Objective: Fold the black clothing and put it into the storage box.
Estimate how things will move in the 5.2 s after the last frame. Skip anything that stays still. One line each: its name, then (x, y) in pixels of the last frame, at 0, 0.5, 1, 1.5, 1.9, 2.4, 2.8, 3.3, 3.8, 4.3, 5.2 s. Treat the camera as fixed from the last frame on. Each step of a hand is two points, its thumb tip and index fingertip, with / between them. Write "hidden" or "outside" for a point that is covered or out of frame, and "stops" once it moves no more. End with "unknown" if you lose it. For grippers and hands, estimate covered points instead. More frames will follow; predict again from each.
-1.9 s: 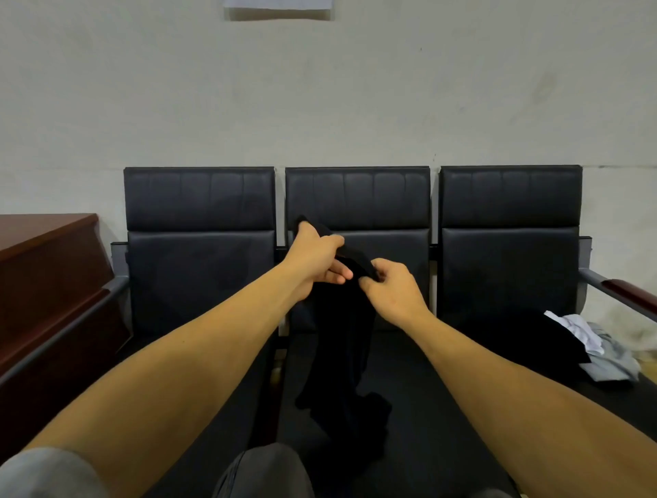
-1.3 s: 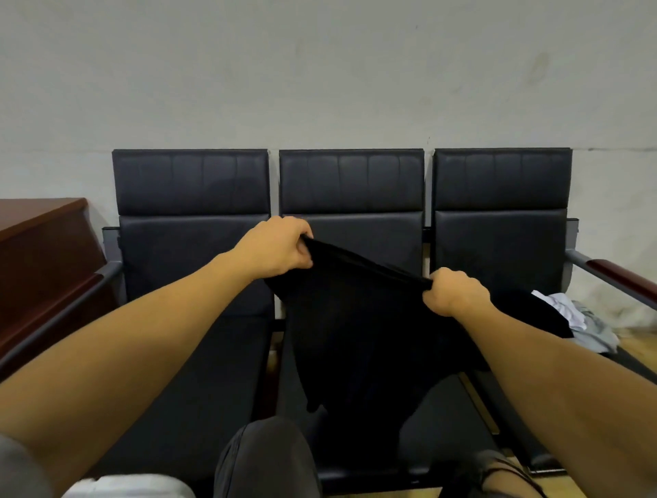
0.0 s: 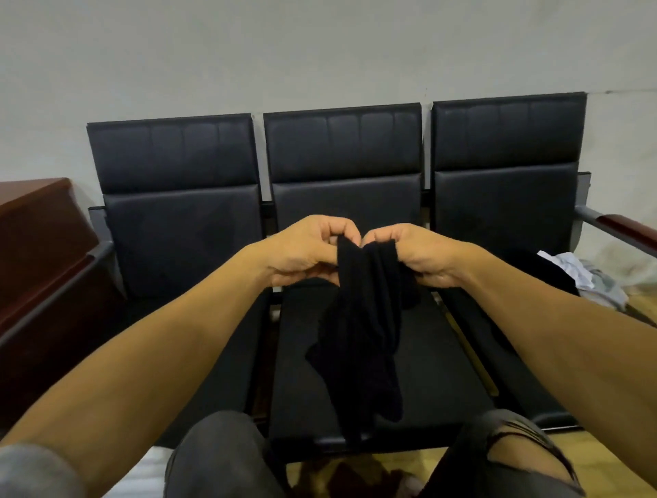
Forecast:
black shirt: (361, 329) (354, 249) (360, 375) (361, 374) (358, 368) (346, 251) (352, 307) (361, 332) (367, 367) (366, 367) (359, 345)
left hand: (359, 262)/(359, 252) (268, 183)/(264, 182) (309, 396)/(305, 387) (315, 327)/(306, 323) (312, 319)/(309, 316) (297, 196)/(292, 195) (310, 345)/(305, 339) (332, 377)/(324, 367) (338, 373)/(331, 376) (345, 353)/(340, 354) (335, 379)/(333, 337)
right hand: (359, 259)/(358, 262) (454, 184)/(449, 182) (441, 396)/(436, 388) (396, 332)/(404, 332) (376, 313)/(381, 310) (396, 194)/(402, 194) (409, 331)/(413, 322) (396, 372)/(397, 359) (408, 369)/(414, 374) (392, 344)/(396, 344) (380, 350)/(378, 328)

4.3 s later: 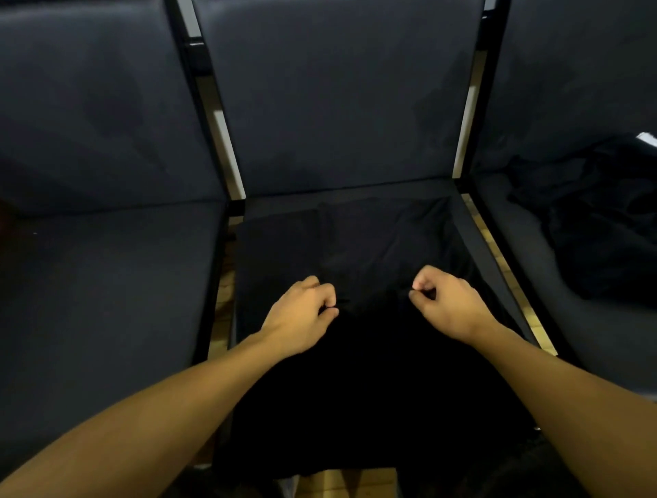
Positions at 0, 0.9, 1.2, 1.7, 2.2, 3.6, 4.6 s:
black shirt: (370, 329) (359, 293) (364, 292) (376, 299) (377, 300) (354, 292) (344, 291)
left hand: (337, 308)/(330, 311) (322, 347)/(320, 280) (326, 357)/(300, 336) (291, 368)/(303, 368) (268, 352)/(237, 339) (277, 372)/(284, 353) (243, 276)/(259, 251)
right hand: (409, 294)/(416, 295) (391, 302)/(387, 265) (384, 315)/(379, 277) (377, 369)/(370, 321) (344, 393)/(335, 344) (422, 334)/(406, 331) (432, 233)/(422, 242)

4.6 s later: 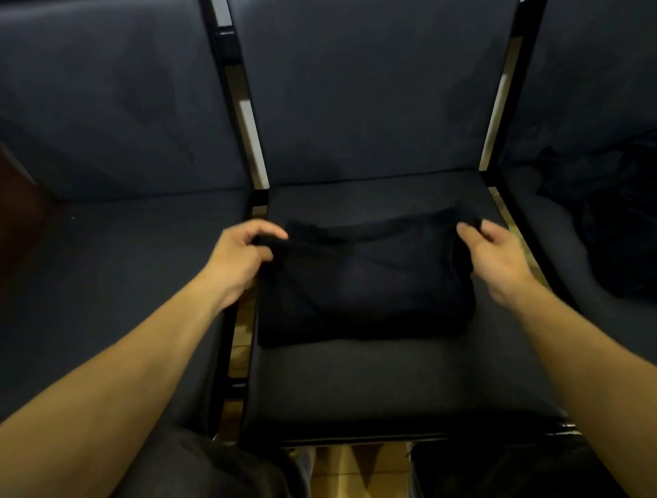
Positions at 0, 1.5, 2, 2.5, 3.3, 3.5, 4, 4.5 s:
black shirt: (368, 279) (371, 260) (371, 259) (315, 256) (351, 275) (349, 278) (352, 277) (348, 285)
left hand: (269, 261)/(286, 238) (368, 300)/(352, 239) (391, 321)/(360, 262) (389, 328)/(350, 337) (336, 265)/(337, 279) (327, 275)/(322, 274) (298, 267)/(288, 244) (310, 276)/(301, 257)
right hand: (458, 224)/(448, 233) (425, 267)/(449, 233) (426, 267)/(429, 240) (349, 228)/(337, 186) (371, 260)/(378, 243) (373, 255)/(388, 230) (398, 245)/(403, 255) (361, 267)/(334, 240)

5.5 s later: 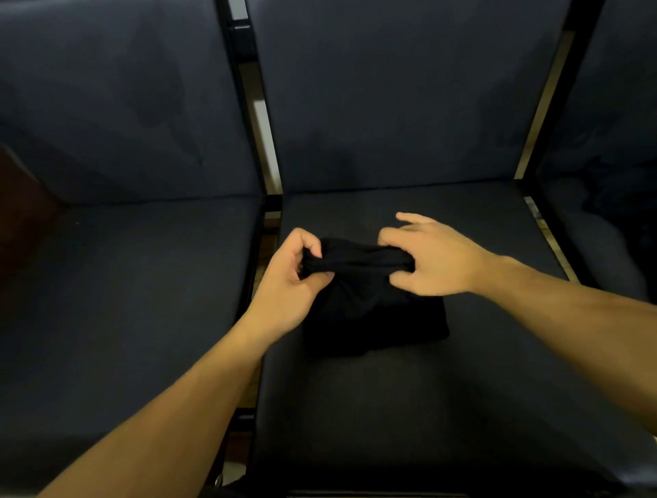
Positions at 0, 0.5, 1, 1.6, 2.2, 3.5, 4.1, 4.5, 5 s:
black shirt: (372, 298) (375, 299) (365, 290) (386, 272) hidden outside outside outside outside
left hand: (327, 275)/(316, 262) (326, 276)/(319, 260) (325, 271)/(305, 260) (315, 258)/(337, 252) outside/(241, 301) outside outside outside outside
right hand: (391, 271)/(382, 261) (415, 243)/(424, 255) (390, 279)/(422, 263) (449, 248)/(425, 241) outside/(527, 243) outside outside outside outside

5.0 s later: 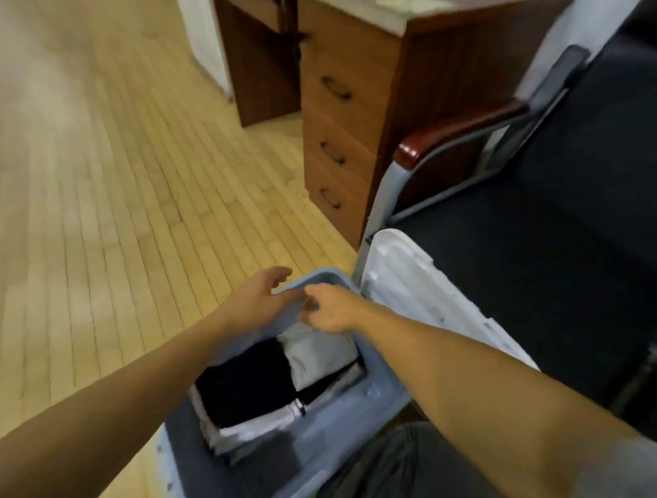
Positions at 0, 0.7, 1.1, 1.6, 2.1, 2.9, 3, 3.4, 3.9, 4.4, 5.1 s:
right hand: (298, 314)/(304, 316) outside unknown

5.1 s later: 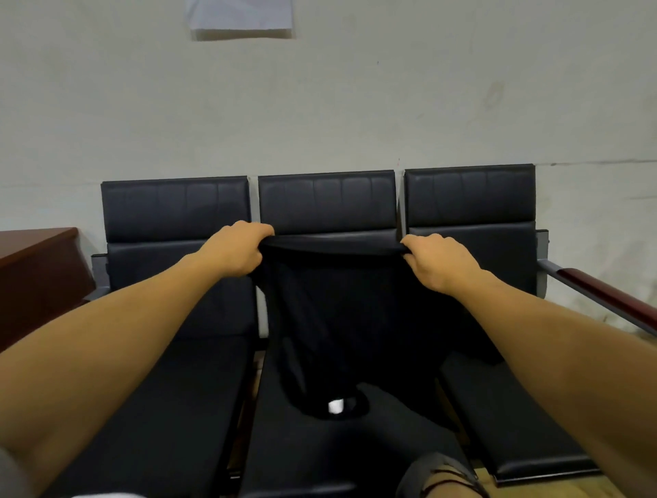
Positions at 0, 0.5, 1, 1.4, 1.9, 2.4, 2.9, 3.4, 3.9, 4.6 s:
black shirt with white label: (354, 323) (337, 360) (349, 330) (345, 333) (331, 364) (338, 358) (341, 310) (332, 361) (339, 390) (337, 406)
left hand: (247, 250)/(268, 248) (316, 259)/(325, 259) (350, 276)/(353, 279) (343, 252)/(349, 262) (301, 333)/(302, 326) (306, 294)/(317, 292) (290, 251)/(297, 250) (272, 326)/(274, 328) (295, 376)/(287, 361) (297, 374)/(295, 365)
right hand: (405, 251)/(410, 251) (367, 239)/(367, 253) (384, 223)/(358, 209) (347, 284)/(351, 273) (379, 268)/(373, 258) (362, 303)/(365, 300) (384, 252)/(389, 253) (408, 320)/(401, 320) (385, 391)/(386, 374) (379, 379)/(396, 372)

